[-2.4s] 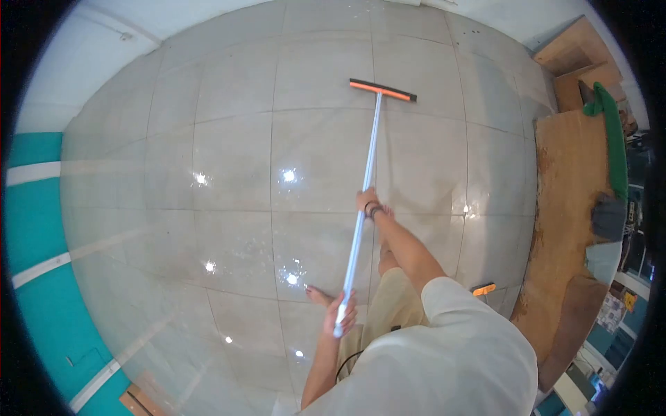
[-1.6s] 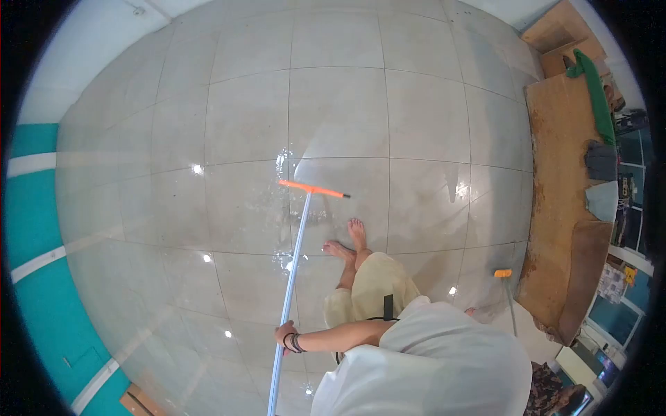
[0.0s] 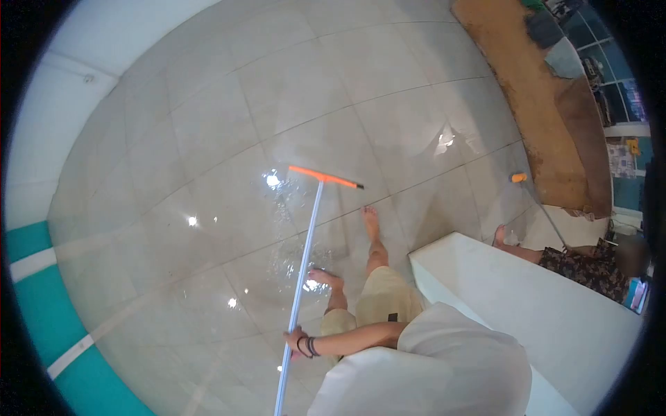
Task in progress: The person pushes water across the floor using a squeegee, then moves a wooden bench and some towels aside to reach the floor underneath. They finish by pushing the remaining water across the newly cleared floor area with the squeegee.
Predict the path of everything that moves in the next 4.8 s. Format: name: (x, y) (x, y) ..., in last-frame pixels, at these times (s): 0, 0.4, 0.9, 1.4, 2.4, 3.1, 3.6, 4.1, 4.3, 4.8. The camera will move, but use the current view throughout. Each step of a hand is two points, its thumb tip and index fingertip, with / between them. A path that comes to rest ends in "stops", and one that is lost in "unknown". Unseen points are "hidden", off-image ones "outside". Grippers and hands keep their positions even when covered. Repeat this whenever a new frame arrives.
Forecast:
orange floor squeegee with pale blue handle: (303, 270) (403, 134) (399, 186) (328, 358) (440, 226) (343, 376) (421, 285) (423, 304) (394, 334) (357, 363)
left hand: outside/(288, 415) (380, 227)/(389, 224) (377, 281)/(388, 279) outside (421, 307)/(421, 296) outside (374, 365)/(379, 350) (349, 398)/(373, 397) outside outside
right hand: (283, 329)/(293, 331) (392, 148)/(398, 153) (386, 200)/(395, 199) (323, 377)/(332, 372) (428, 228)/(426, 231) (327, 396)/(335, 388) (396, 277)/(397, 280) (398, 297)/(402, 296) (364, 328)/(370, 325) (328, 367)/(336, 361)

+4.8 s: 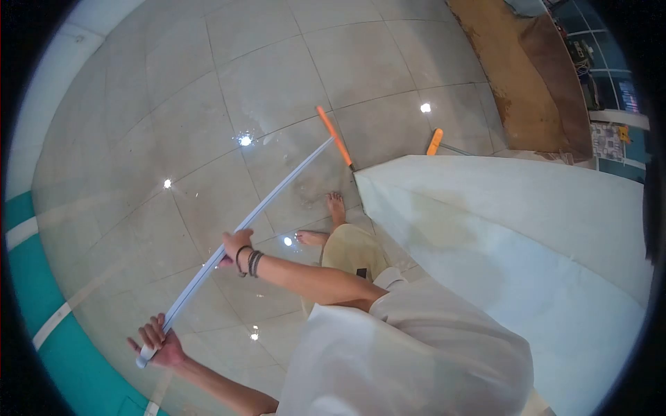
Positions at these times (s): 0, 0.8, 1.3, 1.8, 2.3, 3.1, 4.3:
orange floor squeegee with pale blue handle: (250, 218) (337, 148) (330, 165) (354, 161) (301, 194) (241, 160) (257, 133)
left hand: (129, 334)/(152, 348) (205, 196)/(226, 210) (166, 258)/(198, 285) (266, 203)/(286, 214) (162, 334)/(204, 340) (97, 188)/(126, 180) (106, 117)/(137, 109)
right hand: (225, 232)/(239, 234) (310, 154)/(312, 158) (285, 174)/(292, 182) (345, 148)/(344, 153) (258, 209)/(260, 219) (356, 96)/(346, 100) (380, 102)/(374, 103)

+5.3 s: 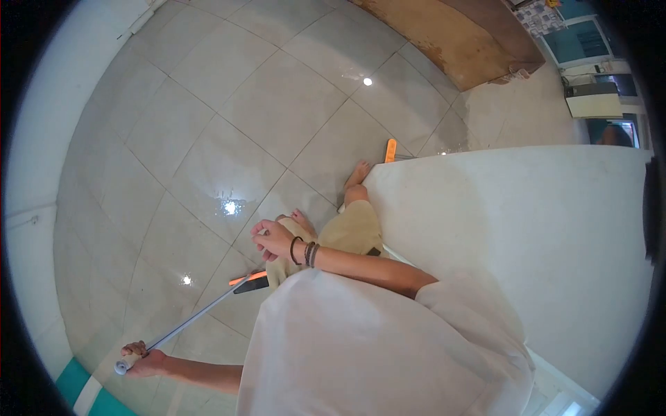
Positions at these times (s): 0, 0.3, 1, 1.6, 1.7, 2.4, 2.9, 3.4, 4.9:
orange floor squeegee with pale blue handle: (195, 317) (187, 312) (171, 296) (204, 216) (217, 221) (255, 268) (248, 320) (269, 305) (221, 315)
left hand: (118, 362)/(128, 350) (113, 357)/(125, 346) (107, 349)/(119, 340) (155, 279)/(168, 280) (179, 275)/(187, 262) (236, 356)/(247, 346) outside (283, 388)/(285, 381) (233, 407)/(239, 392)
right hand: (256, 234)/(255, 231) (250, 240)/(250, 236) (226, 245)/(230, 248) (217, 204)/(229, 198) (232, 202)/(242, 197) (260, 277)/(273, 266) (254, 346)/(262, 337) (273, 305)/(278, 297) (232, 331)/(241, 314)

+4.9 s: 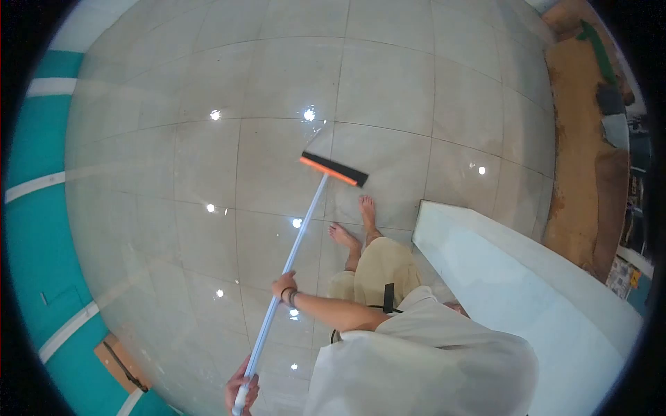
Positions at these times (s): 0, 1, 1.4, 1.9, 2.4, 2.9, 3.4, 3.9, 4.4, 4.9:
orange floor squeegee with pale blue handle: (288, 264) (387, 221) (372, 232) (374, 224) (369, 219) (377, 225) (377, 223) (374, 224) (346, 225) (286, 281)
left hand: (244, 377)/(252, 358) (326, 301)/(335, 285) (283, 315)/(307, 279) (290, 293)/(323, 302) (265, 276)/(310, 288) (269, 287)/(317, 299) (273, 281)/(324, 291) (265, 288)/(314, 298) (219, 297)/(255, 313) (197, 407)/(196, 388)
right hand: (276, 279)/(296, 269) (379, 210)/(380, 214) (383, 209)/(385, 211) (387, 202)/(388, 204) (383, 194)/(384, 197) (387, 196)/(388, 197) (392, 194)/(393, 194) (390, 193)/(389, 195) (361, 201)/(361, 205) (281, 283)/(292, 282)

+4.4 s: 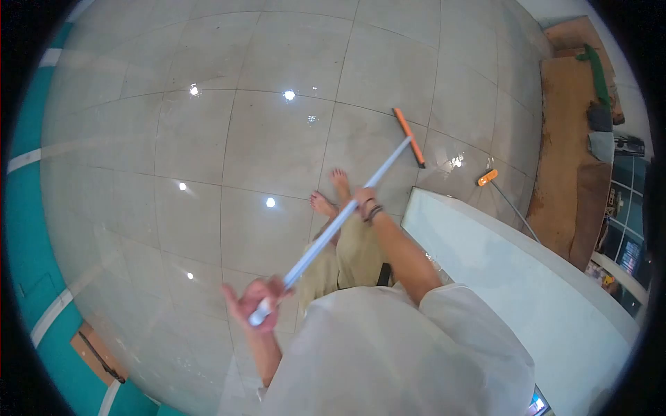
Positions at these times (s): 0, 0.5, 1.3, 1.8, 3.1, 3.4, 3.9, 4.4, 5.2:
orange floor squeegee with pale blue handle: (351, 207) (283, 264) (393, 147) (282, 245) outside outside (340, 61) (326, 114) (423, 45)
left hand: (222, 284)/(265, 301) (198, 409)/(194, 388) (368, 227)/(383, 217) (242, 386)/(248, 372) (304, 17)/(306, 21) (205, 30)/(207, 36) (197, 23)/(197, 29) (187, 60)/(186, 65) outside/(250, 2)
right hand: (357, 184)/(356, 188) (273, 266)/(284, 265) (388, 122)/(386, 128) (268, 253)/(281, 250) outside (399, 11)/(402, 21) (276, 115)/(282, 133) (224, 199)/(223, 219) (413, 76)/(406, 94)

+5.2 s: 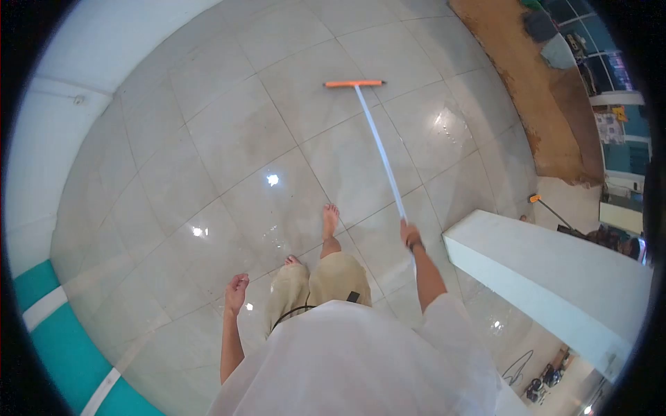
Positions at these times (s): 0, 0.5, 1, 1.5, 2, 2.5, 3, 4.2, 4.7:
orange floor squeegee with pale blue handle: (386, 164) (378, 342) (417, 293) (494, 167) (437, 249) (383, 354) (405, 313) (367, 296) (301, 116)
left hand: (245, 277)/(247, 274) (248, 310)/(250, 309) (266, 339)/(265, 334) (285, 346)/(285, 346) (277, 340)/(278, 339) (268, 337)/(270, 336) (279, 348)/(280, 345) (250, 335)/(253, 334) (196, 296)/(200, 298)
right hand: (402, 215)/(405, 227) (373, 414)/outside (408, 358)/(404, 365) (490, 185)/(484, 193) (424, 284)/(420, 289) (368, 414)/outside (396, 378)/(394, 380) (361, 365)/(365, 366) (311, 171)/(318, 183)

